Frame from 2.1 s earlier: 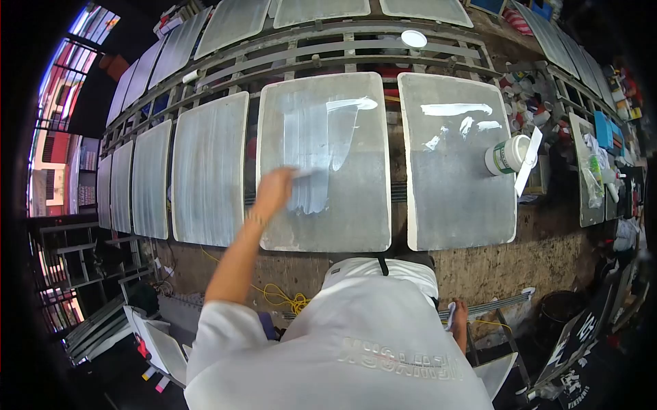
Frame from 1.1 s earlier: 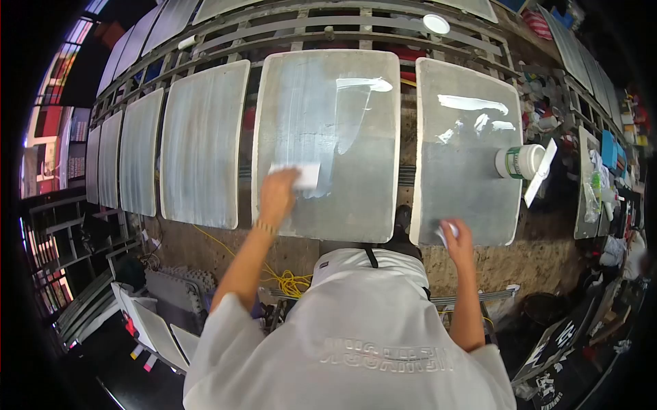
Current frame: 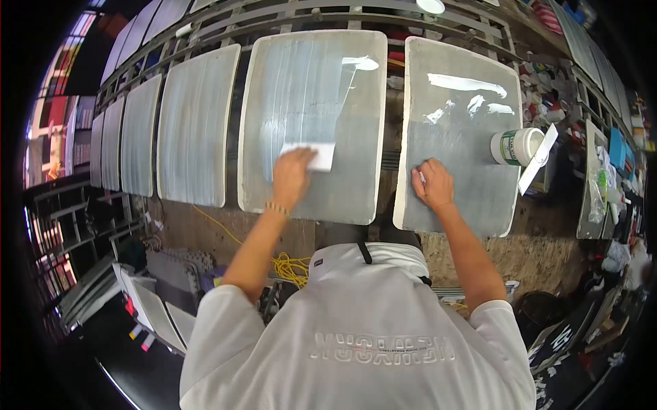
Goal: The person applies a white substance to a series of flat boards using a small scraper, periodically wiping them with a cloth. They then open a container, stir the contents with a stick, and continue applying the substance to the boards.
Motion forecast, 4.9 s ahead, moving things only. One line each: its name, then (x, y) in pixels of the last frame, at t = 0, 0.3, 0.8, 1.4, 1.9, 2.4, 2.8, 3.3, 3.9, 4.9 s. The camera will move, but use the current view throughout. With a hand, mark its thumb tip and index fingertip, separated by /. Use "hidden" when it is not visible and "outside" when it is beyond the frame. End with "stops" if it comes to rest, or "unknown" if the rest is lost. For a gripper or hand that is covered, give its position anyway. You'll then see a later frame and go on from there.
white flat scraper card: (312, 156) (318, 206) (369, 38) (343, 208) (344, 38) (346, 139) (333, 214) (293, 187) (327, 296) (327, 386)
small crumpled white cloth: (421, 177) (423, 176) (423, 176) (422, 175) (422, 176) (425, 175) (476, 194) hidden hidden hidden
white tub with green label: (516, 147) (516, 147) (516, 147) (516, 147) (516, 147) (516, 147) (516, 147) (518, 141) (373, 164) (279, 403)
flat white stirring stick: (538, 159) (538, 159) (538, 159) (538, 159) (538, 159) (538, 159) (538, 159) (536, 152) (394, 172) outside
left hand: (301, 165)/(314, 150) (300, 215)/(312, 200) (355, 36)/(363, 32) (331, 214)/(344, 198) (329, 36)/(340, 32) (327, 141)/(342, 131) (319, 220)/(328, 208) (283, 195)/(285, 181) (325, 304)/(318, 292) (330, 390)/(323, 384)
right hand: (415, 170)/(423, 173) (417, 169)/(424, 171) (416, 168)/(424, 171) (417, 168)/(424, 170) (417, 168)/(424, 171) (420, 167)/(425, 169) (483, 181)/(488, 177) (501, 149)/(526, 130) (380, 186)/(367, 147) (288, 399)/(271, 398)

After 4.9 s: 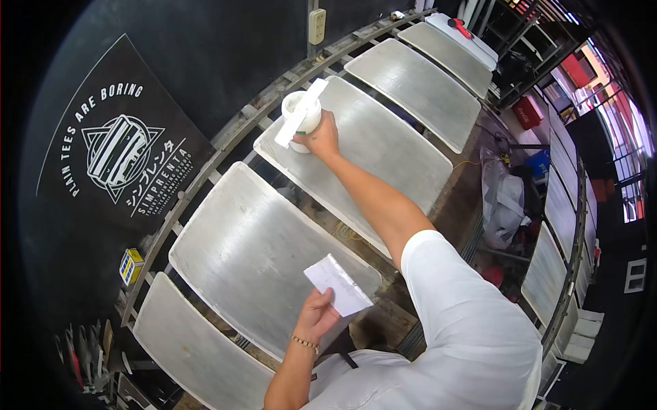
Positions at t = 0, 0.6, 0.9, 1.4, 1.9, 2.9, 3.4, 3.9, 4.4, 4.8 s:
white flat scraper card: (338, 285) (347, 260) (422, 274) (487, 350) (511, 351) (534, 353) (526, 346) (531, 351) (519, 340) (509, 334)
small crumpled white cloth: hidden (377, 199) (444, 369) outside outside stops
left hand: (329, 286)/(336, 270) (337, 260)/(345, 247) (418, 272)/(425, 263) (494, 346)/(492, 346) (515, 351)/(513, 348) (537, 347)/(535, 352) (529, 340)/(527, 346) (537, 345)/(535, 349) (522, 335)/(521, 339) (511, 327)/(510, 335)
right hand: (290, 136)/(311, 108) (372, 191)/(377, 188) (452, 353)/(445, 353) outside outside stops

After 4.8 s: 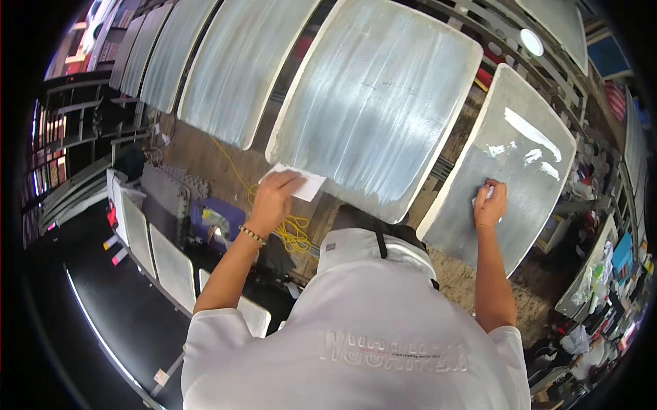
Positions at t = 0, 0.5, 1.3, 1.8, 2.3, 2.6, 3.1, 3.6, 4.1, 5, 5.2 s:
white flat scraper card: (301, 182) (416, 18) (356, 191) (510, 187) (479, 100) (459, 51) (383, 224) (486, 215) (463, 128) (362, 239) (448, 226)
small crumpled white cloth: (487, 194) (486, 195) (486, 200) (518, 255) (513, 247) stops
left hand: (286, 192)/(302, 178) (401, 14)/(412, 11) (336, 194)/(352, 183) (504, 197)/(517, 187) (462, 92)/(473, 87) (446, 46)/(455, 43) (371, 227)/(388, 216) (474, 224)/(492, 219) (445, 118)/(459, 115) (342, 243)/(363, 231) (432, 234)/(451, 223)
right hand: (487, 183)/(489, 181) (487, 185)/(490, 182) (491, 186)/(492, 183) (520, 246)/(521, 244) (514, 241)/(514, 240) stops

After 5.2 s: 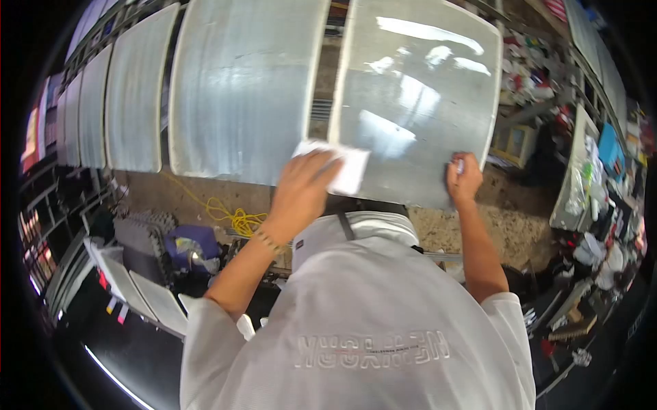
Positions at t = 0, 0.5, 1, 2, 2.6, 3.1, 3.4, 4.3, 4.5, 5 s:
white flat scraper card: (337, 167) (464, 141) (337, 78) outside (224, 170) (222, 2) (227, 25) (215, 28) (212, 28) (200, 208)
small crumpled white cloth: (459, 166) (460, 229) (436, 211) (421, 196) (412, 192) (277, 66) (296, 66) (294, 82) (301, 90) (284, 102)
left hand: (320, 182)/(338, 163) (458, 153)/(471, 142) (309, 82)/(326, 71) (224, 2)/outside (216, 185)/(228, 164) (201, 11)/outside (206, 32)/(221, 21) (203, 4)/outside (195, 35)/(207, 27) (193, 220)/(198, 201)
right hand: (456, 160)/(456, 155) (466, 222)/(466, 219) (436, 204)/(435, 202) (417, 190)/(419, 188) (413, 178)/(414, 176) (269, 66)/(270, 62) (285, 64)/(286, 60) (285, 77)/(284, 75) (294, 80)/(294, 77) (274, 92)/(275, 89)

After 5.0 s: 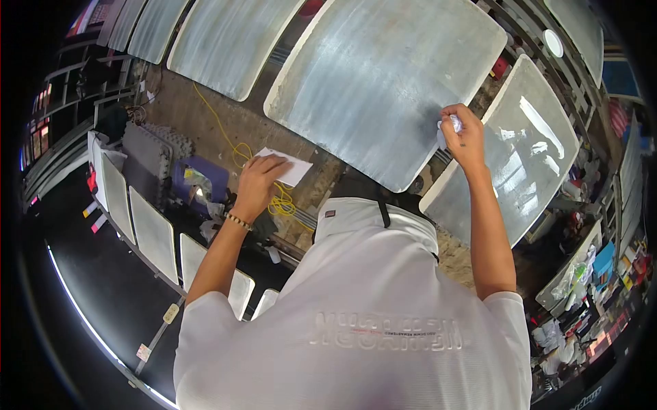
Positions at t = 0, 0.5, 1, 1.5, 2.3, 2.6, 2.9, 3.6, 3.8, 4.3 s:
white flat scraper card: (287, 167) (325, 193) (364, 207) (549, 122) (553, 120) (536, 133) (556, 107) (470, 232) (499, 217) (554, 149)
small crumpled white cloth: (449, 128) (469, 150) (526, 206) (556, 241) (563, 180) (564, 180) (563, 180) (564, 181) (564, 179) (559, 187)
left hand: (272, 175)/(290, 160) (319, 204)/(331, 190) (351, 211)/(366, 201) (546, 114)/(550, 114) (546, 110)/(554, 111) (531, 125)/(539, 126) (552, 97)/(557, 101) (461, 237)/(476, 227) (488, 215)/(499, 211) (550, 143)/(555, 141)
right hand: (446, 115)/(445, 111) (465, 139)/(464, 134) (527, 199)/(526, 192) (557, 239)/(556, 234) (567, 174)/(565, 171) stops

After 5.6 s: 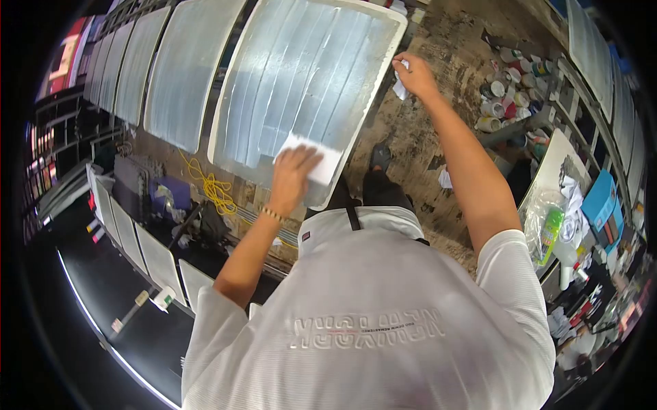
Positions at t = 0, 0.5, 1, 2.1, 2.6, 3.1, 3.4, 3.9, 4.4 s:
white flat scraper card: (312, 158) (238, 159) (204, 260) (280, 335) (211, 300) (227, 155) (280, 28) (259, 63) (259, 103)
small crumpled white cloth: (401, 79) (382, 93) (322, 186) (232, 274) (231, 245) (329, 206) (369, 136) (393, 75) (392, 92)
left hand: (302, 170)/(319, 152) (239, 166)/(238, 151) (202, 267)/(199, 256) (285, 335)/(278, 335) (212, 302)/(208, 298) (220, 160)/(225, 146) (263, 31)/(276, 21) (245, 74)/(259, 58) (239, 108)/(253, 95)
right hand: (394, 60)/(394, 57) (366, 71)/(372, 68) (297, 175)/(305, 170) (225, 275)/(227, 272) (219, 241)/(221, 236) (320, 189)/(323, 184) (362, 118)/(367, 109) (387, 58)/(401, 46) (391, 67)/(399, 60)

